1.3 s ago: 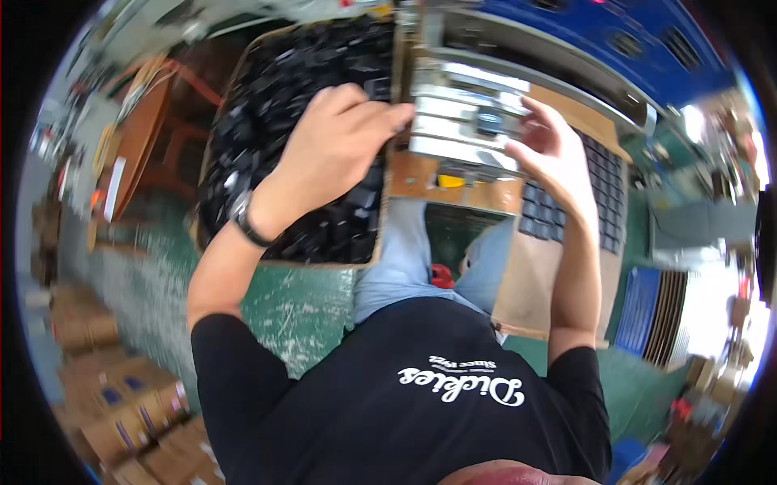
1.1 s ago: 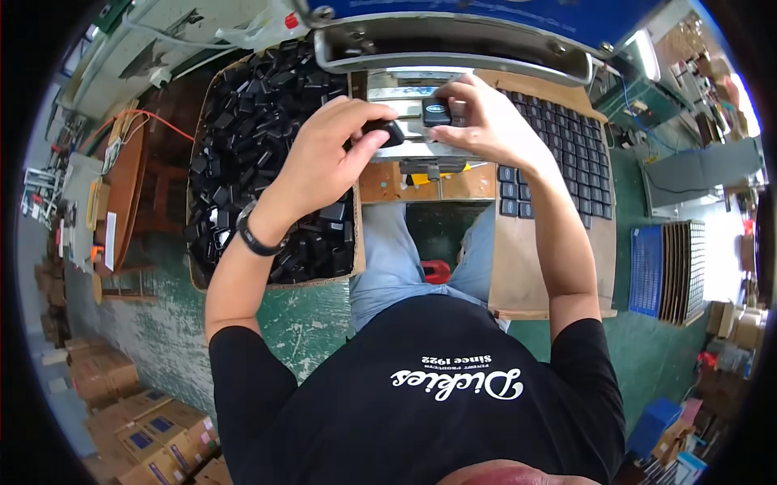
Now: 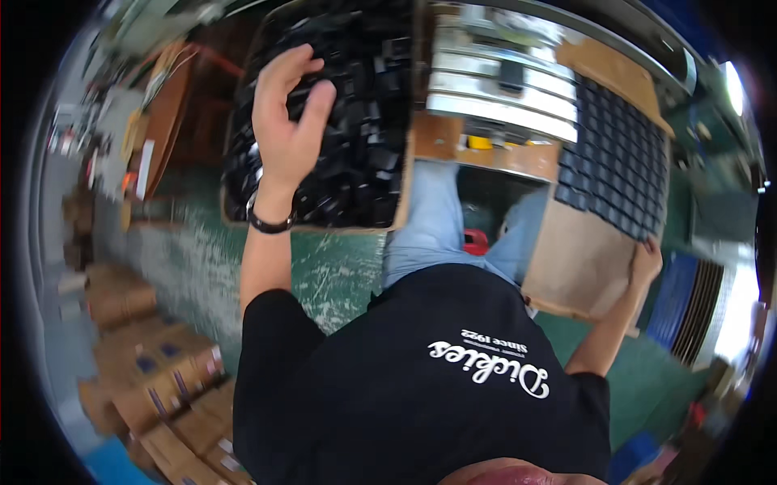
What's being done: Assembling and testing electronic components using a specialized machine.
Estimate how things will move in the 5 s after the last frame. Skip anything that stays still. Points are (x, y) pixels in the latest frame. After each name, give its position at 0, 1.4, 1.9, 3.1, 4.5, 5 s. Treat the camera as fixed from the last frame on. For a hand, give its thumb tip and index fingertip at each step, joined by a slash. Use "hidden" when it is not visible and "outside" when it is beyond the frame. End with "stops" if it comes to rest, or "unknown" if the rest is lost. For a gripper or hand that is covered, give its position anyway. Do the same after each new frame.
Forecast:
black square plastic casing: (511, 75) (602, 111) (655, 258) hidden hidden hidden
black square plastic casing: hidden (499, 81) hidden (515, 79) (561, 210) (560, 209)
black square plastic casing: hidden hidden hidden (313, 100) (513, 80) (513, 80)
left hand: (330, 96)/(318, 63) (492, 83)/(501, 57) (506, 145)/(527, 91) (306, 106)/(300, 93) (367, 135)/(371, 111) (325, 115)/(328, 88)
right hand: (637, 238)/(643, 231) (577, 132)/(599, 100) (644, 259)/(652, 257) (563, 119)/(568, 83) (555, 211)/(578, 210) (576, 186)/(593, 170)

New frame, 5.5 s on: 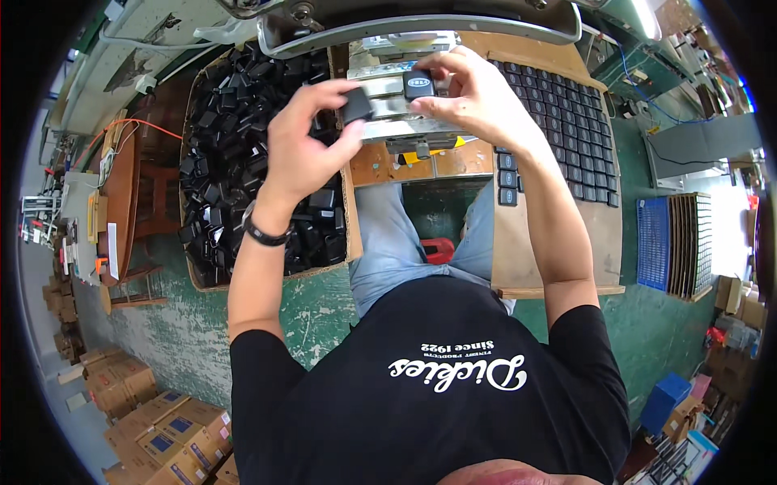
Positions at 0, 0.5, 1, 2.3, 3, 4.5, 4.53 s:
black square plastic casing: (419, 85) (546, 212) (538, 203) (528, 199) stops
black square plastic casing: (354, 105) (427, 91) (419, 86) (419, 86) (416, 85) (546, 201) (546, 200)
black square plastic casing: hidden hidden hidden (238, 149) (358, 104) (391, 89) (391, 89)
left hand: (355, 127)/(349, 86) (421, 106)/(434, 73) (300, 133)/(304, 120) (260, 144)/(252, 134) (363, 110)/(373, 91) (251, 146)/(244, 137) (250, 146)/(242, 137)
right hand: (423, 102)/(424, 69) (541, 214)/(554, 207) (539, 217)/(550, 205) (539, 222)/(546, 209) (420, 101)/(420, 64) (549, 216)/(555, 206) (548, 216)/(555, 205)

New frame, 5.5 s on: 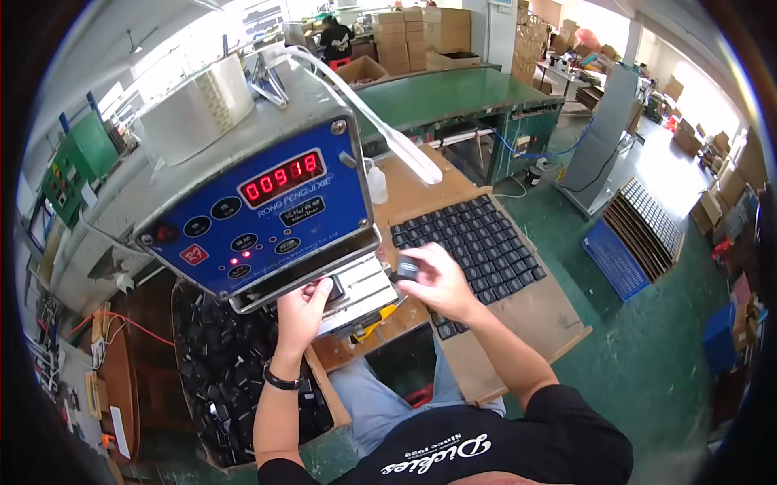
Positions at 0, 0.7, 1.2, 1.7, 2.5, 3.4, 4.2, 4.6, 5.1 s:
black square plastic casing: (408, 268) (501, 306) (494, 307) stops
black square plastic casing: (331, 289) (335, 290) (335, 290) (335, 290) (423, 265) (521, 295) hidden hidden (509, 301)
black square plastic casing: hidden hidden (242, 367) (262, 342) (336, 287) (337, 287) (337, 287) (363, 261) (544, 290)
black square plastic casing: hidden hidden hidden hidden hidden hidden (236, 349) (328, 292) (342, 282)
left hand: (328, 290)/(327, 280) (277, 362)/(257, 338) (253, 382)/(242, 372) (262, 353)/(251, 335) (336, 291)/(337, 276) (308, 378)/(300, 363) (252, 356)/(239, 333) (326, 313)/(317, 281) (358, 344)/(352, 311)
right hand: (403, 287)/(403, 256) (508, 319)/(509, 305) (508, 316)/(510, 302) (378, 293)/(370, 270) (425, 285)/(425, 256) (525, 303)/(528, 294) (439, 280)/(431, 261) (364, 292)/(357, 264) (536, 294)/(547, 285)

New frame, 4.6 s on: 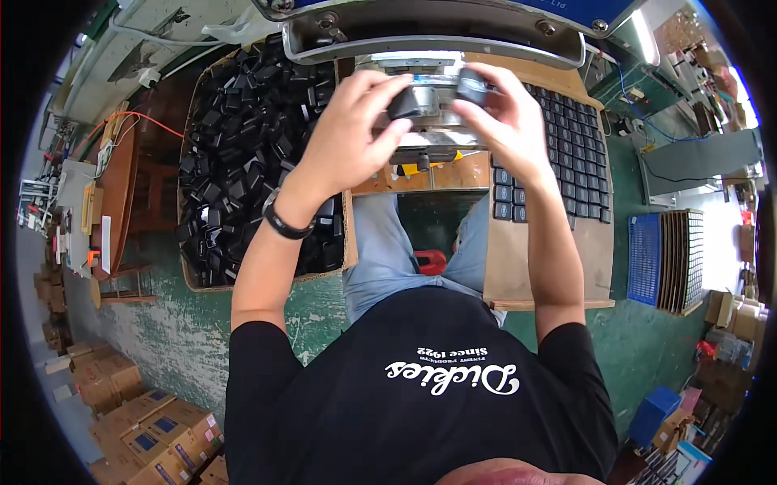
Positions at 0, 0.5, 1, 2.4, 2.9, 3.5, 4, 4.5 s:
black square plastic casing: (472, 86) (596, 235) (588, 224) (579, 223) hidden hidden hidden hidden
black square plastic casing: (407, 103) (428, 99) (428, 99) (607, 218) (601, 232) hidden hidden hidden
black square plastic casing: hidden hidden hidden (426, 101) (426, 101) (426, 101) (423, 100) (590, 182)
black square plastic casing: hidden hidden hidden hidden hidden (251, 166) (330, 138) (421, 99)
left hand: (395, 126)/(402, 83) (420, 179)/(434, 136) (251, 191)/(262, 162) (438, 131)/(438, 91) (321, 193)/(319, 171) (257, 170)/(254, 159) (327, 146)/(330, 121) (420, 100)/(426, 85)
right hand: (453, 122)/(457, 87) (587, 233)/(599, 232) (590, 236)/(595, 225) (598, 218)/(606, 215) (597, 237)/(602, 229) (584, 196)/(586, 181) (436, 118)/(434, 88) (575, 187)/(589, 172)

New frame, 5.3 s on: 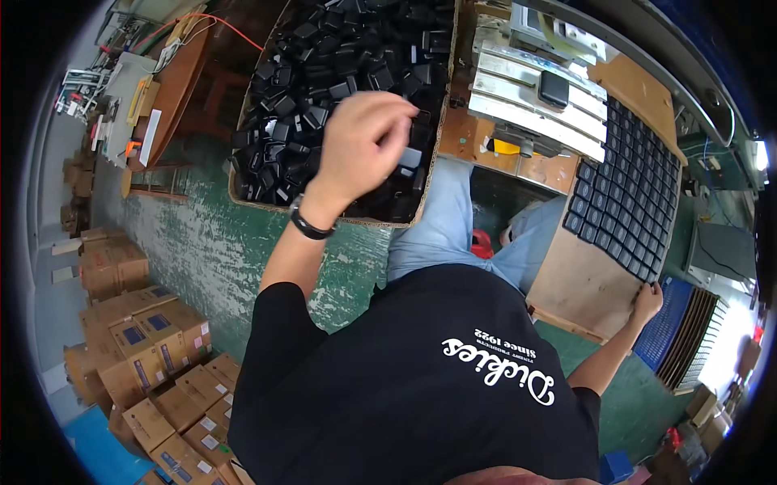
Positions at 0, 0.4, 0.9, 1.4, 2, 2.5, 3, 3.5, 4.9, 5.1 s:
black square plastic casing: (554, 89) (554, 89) (553, 89) (614, 216) (567, 241) stops
black square plastic casing: hidden (351, 100) (451, 88) (553, 88) (555, 90) (555, 90) (555, 90) (628, 126) (582, 249) (582, 249)
black square plastic casing: hidden hidden hidden hidden hidden hidden (398, 73) (544, 87) stops
left hand: (403, 127)/(414, 110) (357, 110)/(350, 100) (440, 92)/(446, 75) (554, 81)/(552, 65) (471, 167)/(481, 136) (390, 87)/(389, 60) (402, 92)/(403, 53) (533, 99)/(553, 66) (340, 61)/(342, 48) (344, 69)/(340, 44)
right hand: (647, 286)/(652, 281) (654, 255)/(660, 242) (559, 115)/(567, 86) (593, 216)/(610, 212) (555, 239)/(580, 252) (587, 217)/(602, 220) (564, 118)/(574, 100) (601, 138)/(621, 116) (580, 267)/(586, 263) (602, 262)/(605, 255)

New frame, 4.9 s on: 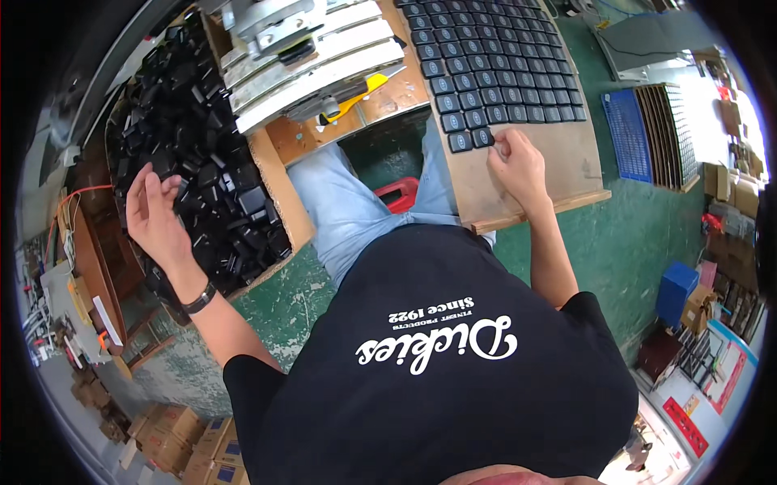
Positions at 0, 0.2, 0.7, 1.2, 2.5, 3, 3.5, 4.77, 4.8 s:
black square plastic casing: (295, 50) (295, 50) (303, 41) (531, 129) (514, 132) stops
black square plastic casing: (163, 166) (166, 170) (247, 91) (310, 42) (292, 45) (292, 45) (292, 45) (533, 134) (534, 134)
black square plastic casing: hidden hidden hidden hidden (195, 180) (195, 184) (201, 176) (295, 40) (295, 40)
left hand: (152, 177)/(148, 164) (157, 182)/(142, 166) (250, 107)/(236, 70) (316, 51)/(299, 19) (193, 183)/(179, 179) (196, 186)/(178, 178) (205, 182)/(186, 167) (268, 158)/(247, 113) (247, 164)/(227, 125)
right hand: (497, 153)/(501, 145) (514, 134)/(512, 126) (324, 54)/(308, 20) (518, 137)/(528, 125) (592, 451)/(582, 440) (567, 455)/(553, 465) (454, 169)/(417, 124) (528, 145)/(532, 128) (531, 146)/(535, 129)

